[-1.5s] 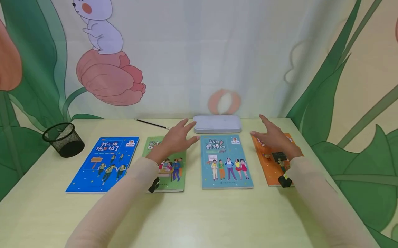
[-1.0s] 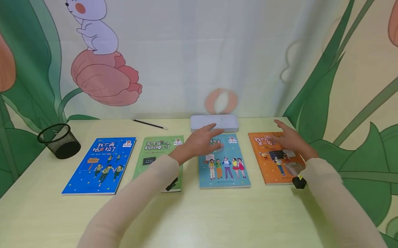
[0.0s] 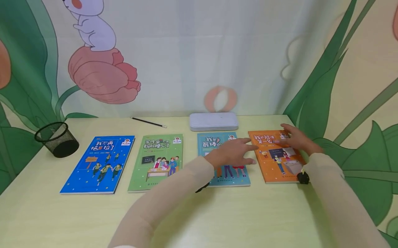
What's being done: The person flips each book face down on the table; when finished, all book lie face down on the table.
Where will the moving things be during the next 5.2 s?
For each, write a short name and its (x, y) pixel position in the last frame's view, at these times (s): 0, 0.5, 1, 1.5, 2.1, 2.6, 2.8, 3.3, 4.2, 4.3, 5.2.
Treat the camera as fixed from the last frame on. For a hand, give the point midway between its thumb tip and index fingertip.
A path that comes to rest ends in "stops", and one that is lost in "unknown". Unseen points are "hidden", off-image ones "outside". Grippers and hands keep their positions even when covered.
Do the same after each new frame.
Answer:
orange book: (277, 155) (277, 155) (277, 155) (277, 155) (277, 155) (279, 153) (279, 152) (281, 149) (277, 151) (278, 149) (272, 129)
left hand: (253, 153) (263, 163) (264, 167) (263, 168) (262, 168) (262, 168) (262, 168) (262, 169) (259, 172) (260, 170) (273, 154)
right hand: (272, 132) (271, 131) (270, 130) (268, 128) (267, 125) (273, 123) (274, 123) (276, 121) (278, 119) (279, 116) (284, 100)

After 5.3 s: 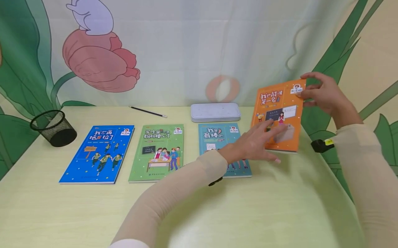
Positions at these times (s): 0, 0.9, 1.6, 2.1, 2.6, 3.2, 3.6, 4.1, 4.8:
orange book: (278, 116) (278, 112) (280, 113) (279, 117) (278, 113) (277, 109) (276, 109) (272, 112) (272, 112)
left hand: (277, 142) (273, 134) (264, 127) (265, 125) (259, 121) (259, 114) (258, 113) (255, 114) (251, 115)
right hand: (289, 87) (287, 88) (287, 89) (288, 87) (292, 80) (288, 93) (283, 98) (281, 102) (286, 107)

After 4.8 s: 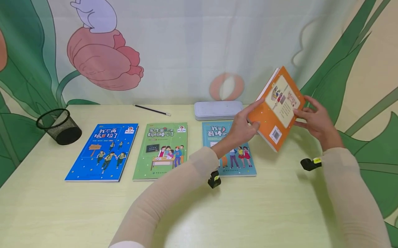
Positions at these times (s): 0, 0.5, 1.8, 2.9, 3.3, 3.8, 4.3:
orange book: (277, 109) (278, 113) (284, 131) (286, 141) stops
left hand: (256, 112) (255, 116) (262, 141) (269, 152) stops
right hand: (291, 104) (292, 107) (291, 110) (289, 123) stops

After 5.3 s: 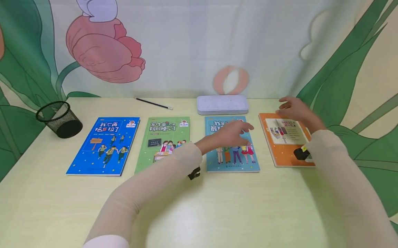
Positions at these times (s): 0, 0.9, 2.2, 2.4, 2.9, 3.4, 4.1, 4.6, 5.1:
left hand: (248, 136) (224, 158) (220, 162) stops
right hand: (271, 107) (241, 117) (235, 117) (235, 117) (234, 117) (233, 117) (237, 117) (239, 118) (240, 117)

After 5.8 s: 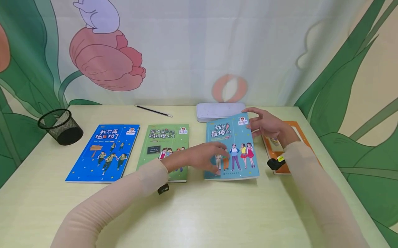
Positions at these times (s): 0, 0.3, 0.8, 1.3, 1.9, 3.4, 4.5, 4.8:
teal book: (231, 146) (231, 144) (231, 135) (230, 127) (234, 121) (239, 118) (235, 109) (234, 108)
left hand: (223, 163) (225, 157) (231, 151) (241, 147) (243, 143) (227, 126) (220, 117) (220, 116)
right hand: (241, 119) (241, 115) (244, 107) (246, 99) (251, 96) (252, 89) (254, 94) (249, 99)

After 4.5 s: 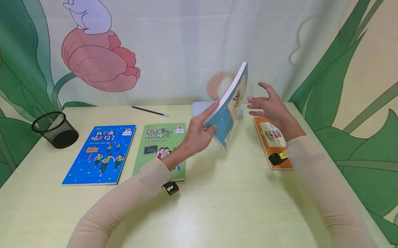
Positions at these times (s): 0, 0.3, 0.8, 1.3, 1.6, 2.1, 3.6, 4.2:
teal book: (229, 107) (228, 106) (227, 107) (228, 108) (229, 108) (230, 109) (229, 137) (228, 142)
left hand: (215, 116) (215, 115) (215, 115) (215, 116) (215, 117) (214, 118) (211, 147) (211, 153)
right hand: (249, 91) (244, 97) (241, 99) (240, 100) (244, 102) (246, 103) (241, 115) (239, 120)

